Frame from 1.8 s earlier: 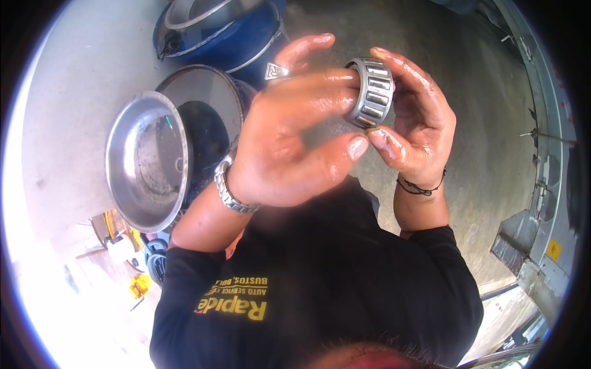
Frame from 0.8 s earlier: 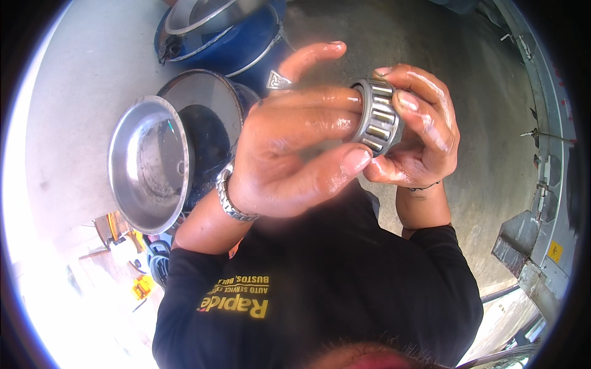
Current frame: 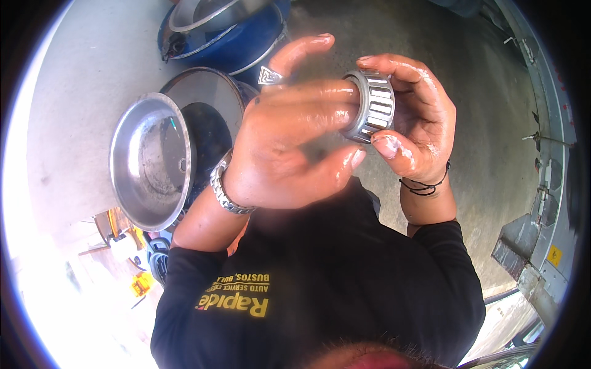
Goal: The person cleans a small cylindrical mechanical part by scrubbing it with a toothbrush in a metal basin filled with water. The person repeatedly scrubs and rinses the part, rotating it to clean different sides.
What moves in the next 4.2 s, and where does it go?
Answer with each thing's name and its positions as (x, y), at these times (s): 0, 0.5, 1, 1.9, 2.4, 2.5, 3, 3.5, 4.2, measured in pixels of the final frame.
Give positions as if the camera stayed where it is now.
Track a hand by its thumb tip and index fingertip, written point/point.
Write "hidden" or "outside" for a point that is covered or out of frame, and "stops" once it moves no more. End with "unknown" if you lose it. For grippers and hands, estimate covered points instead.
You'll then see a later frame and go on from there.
large tapered roller bearing: (371, 106) (366, 103) (346, 114) (320, 110) (334, 118) (327, 119) (317, 129) (265, 133) (283, 105)
left hand: (350, 148)/(360, 126) (344, 143)/(357, 126) (330, 151)/(342, 130) (325, 155)/(328, 136) (335, 157)/(341, 138) (333, 158)/(335, 142) (319, 153)/(317, 143) (289, 161)/(291, 139) (296, 146)/(297, 125)
right hand: (361, 142)/(367, 58) (347, 152)/(372, 62) (336, 162)/(364, 67) (323, 163)/(364, 80) (330, 169)/(385, 87) (338, 185)/(384, 63) (345, 148)/(330, 61) (303, 196)/(307, 56) (295, 146)/(295, 75)

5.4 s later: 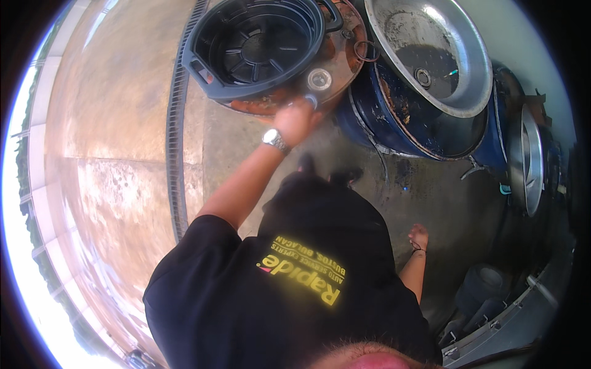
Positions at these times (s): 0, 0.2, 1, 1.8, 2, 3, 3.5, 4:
large tapered roller bearing: (310, 101) (316, 79) (312, 79) (332, 80) stops
left hand: (317, 116)/(309, 108) (322, 92)/(313, 83) (313, 94)/(305, 86) (408, 84)/(422, 74) (404, 82)/(418, 79) (463, 63)/(461, 65) (520, 162)/(522, 152) (509, 170)/(511, 163)
right hand: (413, 225)/(413, 223) (408, 222)/(410, 219) (420, 198)/(422, 196) (444, 181)/(446, 178) (470, 154)/(474, 150) (446, 75)/(444, 72) (437, 78)/(438, 74) (430, 80)/(434, 76)

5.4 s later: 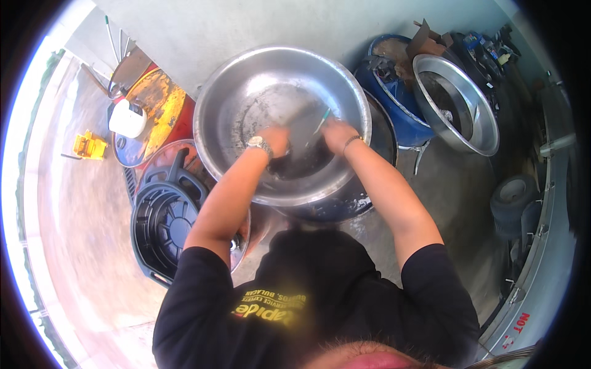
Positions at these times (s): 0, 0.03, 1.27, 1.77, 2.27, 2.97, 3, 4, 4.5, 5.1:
small roller bearing: (285, 148) (285, 148) hidden (317, 138) (298, 136) (293, 129) (293, 129) (301, 124) (305, 133) (305, 126)
green and white toothbrush: (320, 126) (320, 126) (352, 125) (351, 124) (346, 128) (327, 135) (328, 135) (333, 103) (312, 112) (312, 110)
left hand: (282, 144)/(285, 138) (281, 145)/(285, 137) (311, 144)/(320, 127) (310, 147)/(313, 139) (303, 119)/(301, 129) (283, 117)/(292, 122) (284, 116)/(294, 122) (291, 110)/(299, 114) (304, 114)/(310, 122) (296, 110)/(303, 117)
right hand: (329, 135)/(325, 132) (328, 135)/(324, 132) (363, 139)/(360, 129) (355, 134)/(355, 129) (346, 133)/(347, 128) (337, 145)/(331, 136) (338, 146)/(332, 138) (329, 134)/(311, 116) (335, 128)/(307, 124) (330, 129)/(314, 117)

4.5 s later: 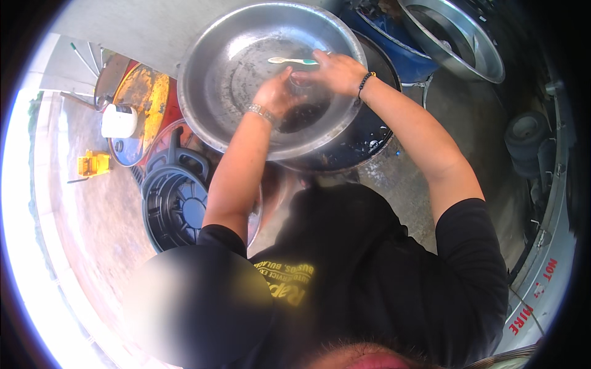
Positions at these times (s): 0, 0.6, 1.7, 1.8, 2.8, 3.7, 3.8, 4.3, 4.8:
small roller bearing: (295, 85) (295, 78) (277, 71) (276, 69) (287, 83) (289, 70) (285, 69) (271, 73) (262, 71)
green and white toothbrush: (297, 61) (297, 59) (318, 75) (317, 78) (313, 77) (307, 86) (304, 85) (305, 88) (302, 96)
left hand: (289, 66)/(299, 73) (281, 65)/(291, 70) (268, 64)/(270, 67) (267, 64)/(269, 65) (280, 64)/(290, 71) (283, 59)/(290, 54) (278, 58)/(286, 54) (264, 61)/(267, 61) (252, 59)/(257, 62)
right hand: (327, 73)/(296, 75) (322, 76)/(302, 67) (325, 98)/(323, 89) (326, 108)/(322, 98) (330, 84)/(314, 77) (322, 92)/(312, 87) (322, 92)/(312, 91) (314, 98)/(313, 99) (316, 108)/(316, 106)

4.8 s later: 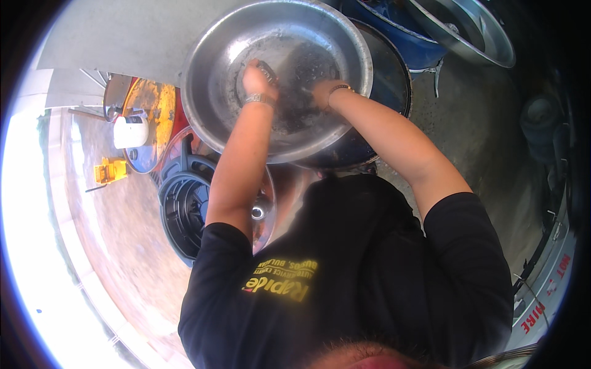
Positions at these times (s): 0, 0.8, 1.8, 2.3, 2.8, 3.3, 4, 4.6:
small roller bearing: (266, 71) (279, 76) (294, 75) (297, 67) (295, 64) (298, 68) (293, 86) (289, 93)
green and white toothbrush: (309, 92) (369, 76) (363, 72) (323, 86) (329, 83) (341, 69) (350, 54) (356, 74)
left hand: (254, 60)/(260, 62) (265, 68)/(275, 66) (280, 63)/(292, 58) (281, 60)/(291, 49) (275, 54)/(286, 46) (282, 55)/(295, 51) (279, 74)/(294, 73) (278, 81)/(292, 82)
right hand: (325, 103)/(325, 101) (389, 82)/(386, 81) (383, 83)/(380, 83) (345, 103)/(342, 101) (355, 93)/(354, 90) (373, 77)/(370, 70) (375, 64)/(372, 57) (377, 85)/(380, 86)

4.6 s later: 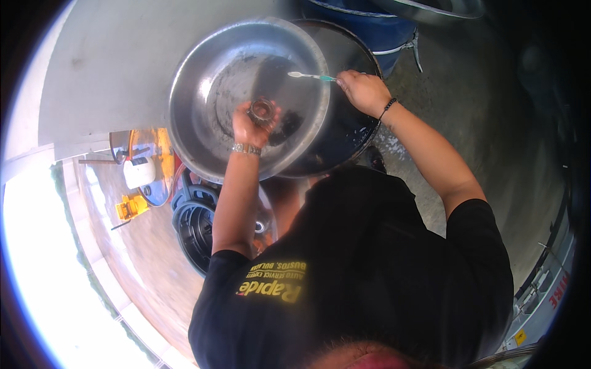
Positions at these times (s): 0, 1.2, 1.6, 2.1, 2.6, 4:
small roller bearing: (261, 112) (278, 113) (282, 104) (285, 94) hidden hidden
green and white toothbrush: (316, 77) (393, 95) (400, 96) (409, 118) (407, 121) (280, 77)
left hand: (248, 103)/(262, 100) (264, 107)/(274, 103) (278, 99)/(282, 97) (289, 94)/(283, 83) (300, 104)/(298, 91) (278, 118)/(278, 109)
right hand: (339, 82)/(343, 81) (397, 112)/(399, 113) (400, 114)/(400, 114) (411, 135)/(411, 137) (412, 138)/(413, 140) (301, 77)/(297, 71)

